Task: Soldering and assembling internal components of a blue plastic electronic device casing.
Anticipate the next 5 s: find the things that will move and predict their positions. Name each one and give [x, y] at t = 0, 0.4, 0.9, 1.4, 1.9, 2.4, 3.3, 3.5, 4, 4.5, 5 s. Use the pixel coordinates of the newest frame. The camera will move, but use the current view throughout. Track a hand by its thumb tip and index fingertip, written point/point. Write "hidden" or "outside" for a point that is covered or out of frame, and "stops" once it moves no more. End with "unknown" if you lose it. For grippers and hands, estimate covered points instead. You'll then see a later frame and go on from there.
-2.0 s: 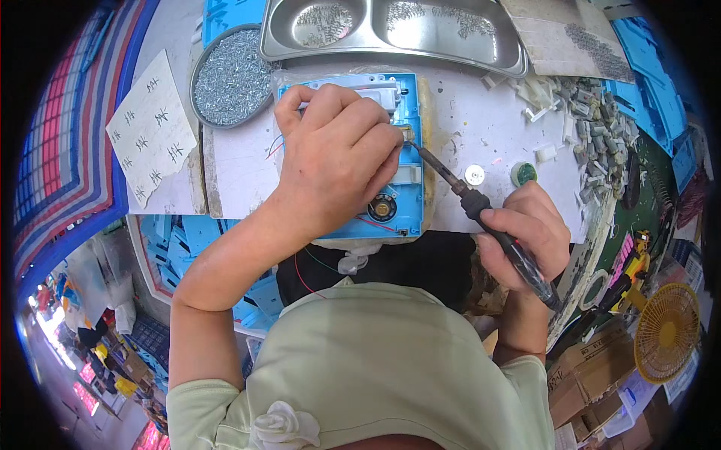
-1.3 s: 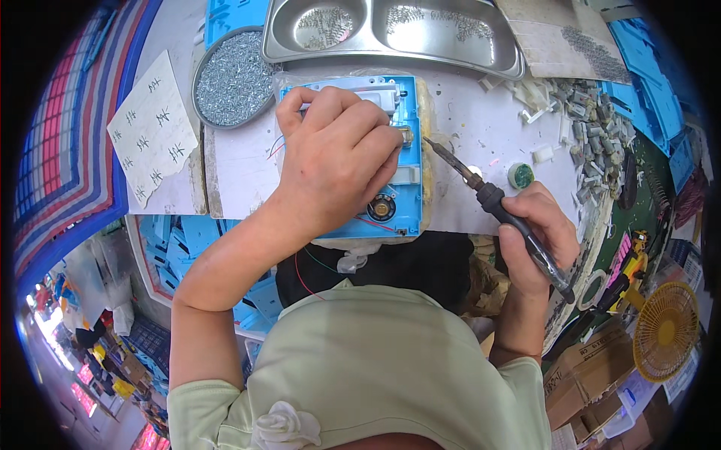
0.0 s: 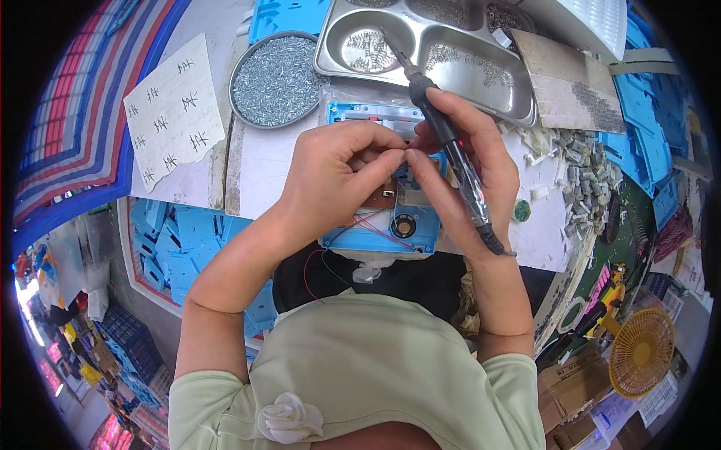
black soldering iron: [444, 133] [443, 137] [498, 196] [467, 218] [471, 221] [483, 220] [468, 206] [468, 204] [472, 206] [499, 226] [521, 231]
thin red wire: [401, 147] [401, 147] [390, 145] [389, 143] [388, 143] [384, 146] [380, 147] [379, 146] [380, 145] [378, 146] [375, 138]
left hand: [398, 157]/[400, 151] [390, 157]/[388, 152] [381, 151]/[371, 149] [380, 148]/[369, 145] [380, 149]/[368, 145] [379, 148]/[367, 145] [380, 143]/[367, 141] [377, 144]/[367, 141] [379, 145]/[369, 142] [378, 144]/[367, 143] [402, 207]/[407, 198]
right hand: [414, 152]/[431, 92] [416, 150]/[429, 100] [477, 207]/[499, 185] [452, 222]/[458, 209] [456, 225]/[462, 214] [468, 226]/[478, 208] [457, 213]/[460, 192] [457, 212]/[461, 192] [460, 216]/[467, 195] [483, 233]/[498, 216] [506, 239]/[525, 222]

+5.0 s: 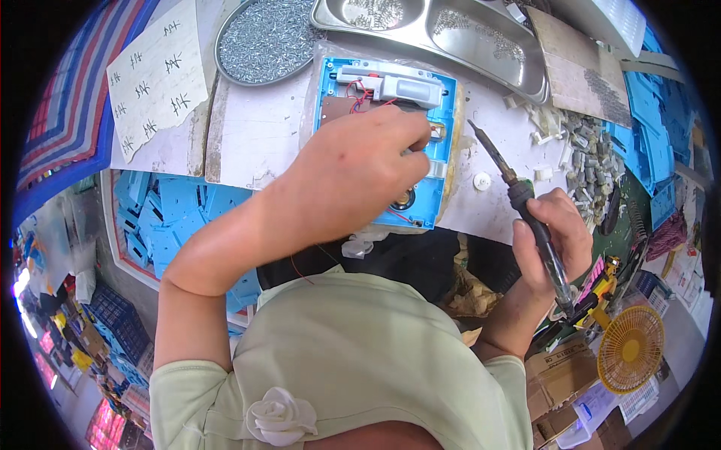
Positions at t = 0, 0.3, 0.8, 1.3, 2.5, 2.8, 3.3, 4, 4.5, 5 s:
black soldering iron: [530, 211] [522, 215] [522, 225] [481, 180] [438, 185] [440, 189] [439, 196] [431, 184] [516, 248] [495, 224]
left hand: [400, 176]/[407, 165] [373, 181]/[388, 175] [390, 175]/[391, 167] [379, 174]/[392, 167] [392, 171]/[393, 161] [392, 170]/[392, 162] [391, 170]/[393, 162] [391, 171]/[392, 161] [388, 176]/[388, 169] [379, 186]/[391, 174]
right hand: [512, 218]/[535, 202] [507, 220]/[529, 202] [508, 231]/[530, 213] [434, 204]/[465, 164] [414, 193]/[428, 154] [416, 196]/[429, 152] [402, 201]/[422, 166] [407, 191]/[423, 153] [509, 249]/[521, 224] [489, 229]/[491, 203]

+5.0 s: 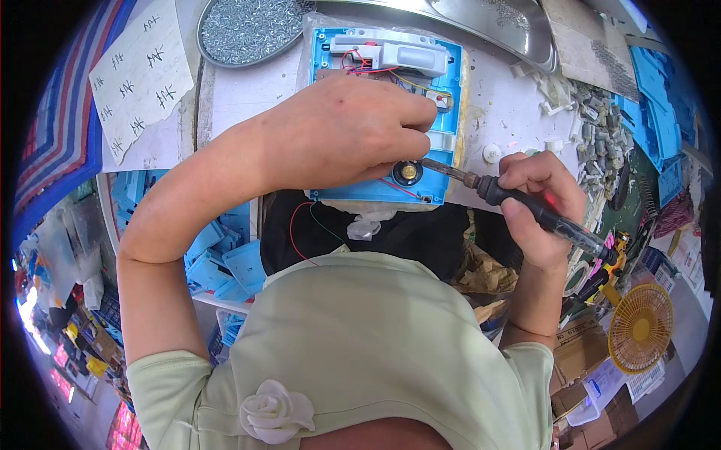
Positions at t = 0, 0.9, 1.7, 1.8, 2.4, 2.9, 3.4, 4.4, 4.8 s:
black soldering iron: [510, 199] [523, 179] [505, 199] [505, 199] [525, 210] [528, 206] [511, 211] [514, 226] [637, 284]
left hand: [384, 162]/[396, 148] [384, 166]/[399, 152] [380, 166]/[389, 150] [380, 166]/[389, 151] [380, 163]/[388, 150] [387, 152]/[390, 144] [389, 156]/[394, 148] [390, 165]/[398, 153] [369, 159]/[379, 151]
right hand: [504, 204]/[506, 177] [523, 173]/[518, 162] [495, 198]/[498, 178] [494, 198]/[497, 178] [517, 212]/[523, 187] [522, 214]/[530, 186] [500, 219]/[506, 192] [501, 233]/[513, 209] [642, 291]/[640, 284]

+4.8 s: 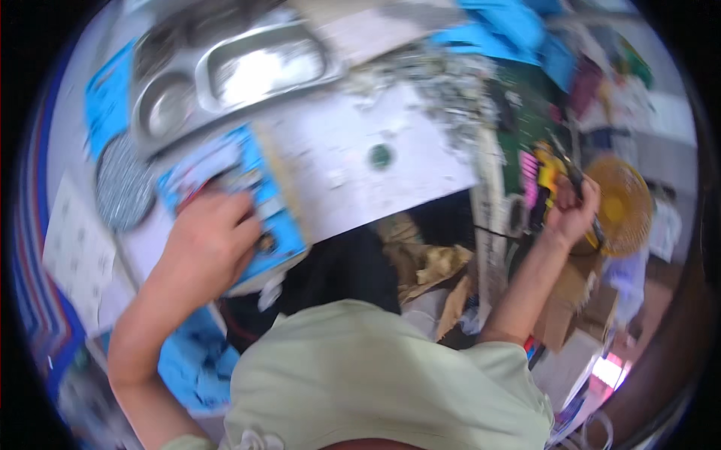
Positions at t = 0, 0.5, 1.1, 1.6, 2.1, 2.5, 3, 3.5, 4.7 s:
blue plastic casing cover: hidden hidden hidden hidden hidden hidden hidden outside [259, 181]
left hand: [246, 244]/[244, 237] [244, 246]/[245, 230] [245, 241]/[252, 222] [247, 207]/[249, 191] [252, 205]/[255, 181] [256, 209]/[254, 180] [253, 209]/[251, 173] [251, 222]/[249, 185] [221, 217]/[167, 164]
right hand: [586, 185]/[580, 180] [568, 128]/[562, 126] [270, 167]/[292, 160] [267, 168]/[291, 163] [277, 173]/[283, 172] [274, 170]/[296, 165] [268, 165]/[277, 152] outside [306, 223]/[302, 178]

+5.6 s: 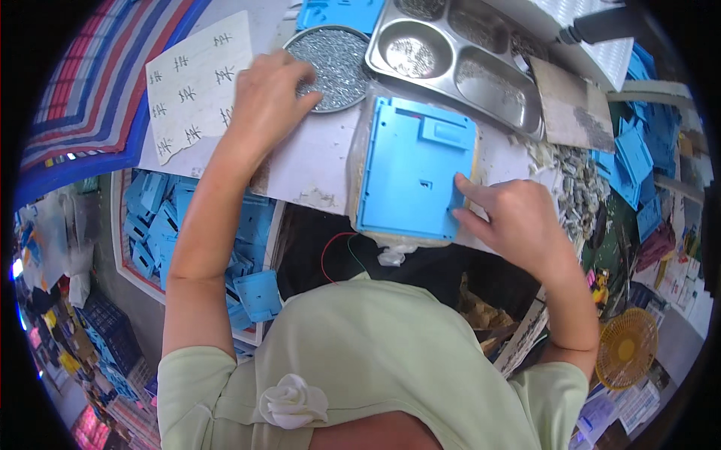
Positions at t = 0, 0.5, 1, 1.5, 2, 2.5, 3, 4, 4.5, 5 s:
grey electric screwdriver: [614, 25] [614, 25] [614, 25] [614, 25] [614, 25] hidden hidden hidden [614, 131] [595, 271]
left hand: [315, 84]/[310, 75] [316, 70]/[301, 75] [387, 121]/[369, 116] [384, 121]/[359, 112] [315, 74]/[301, 76] [309, 67]/[289, 72] [404, 163]/[398, 153] [319, 81]/[314, 73] [361, 106]/[359, 98] [435, 219]/[443, 210]
right hand: [465, 209]/[462, 184] [344, 65]/[349, 60] [432, 64]/[438, 60] [470, 117]/[475, 113] [340, 54]/[342, 50] [459, 178]/[461, 169] [462, 184]/[464, 163] unknown

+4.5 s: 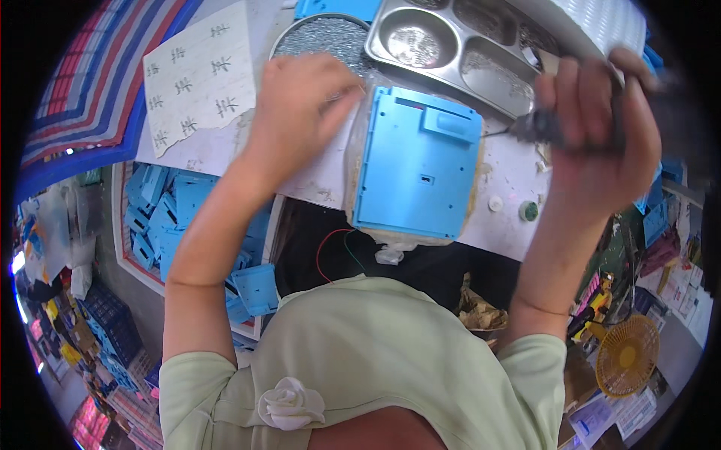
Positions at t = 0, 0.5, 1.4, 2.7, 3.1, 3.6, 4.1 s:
grey electric screwdriver: [625, 126] [605, 281] [597, 276] [567, 272] [587, 208] [590, 115] [600, 178]
left hand: [354, 96]/[352, 88] [434, 217]/[442, 207] [433, 206]/[433, 198] [417, 214]/[414, 201] [417, 217]/[413, 204] [415, 228]/[412, 215] [418, 205]/[418, 191]
right hand: [647, 111]/[617, 57] [610, 333]/[614, 269] [599, 293]/[584, 232] [485, 266]/[511, 257] [534, 189]/[544, 185] [528, 84]/[532, 91] [640, 244]/[625, 163]

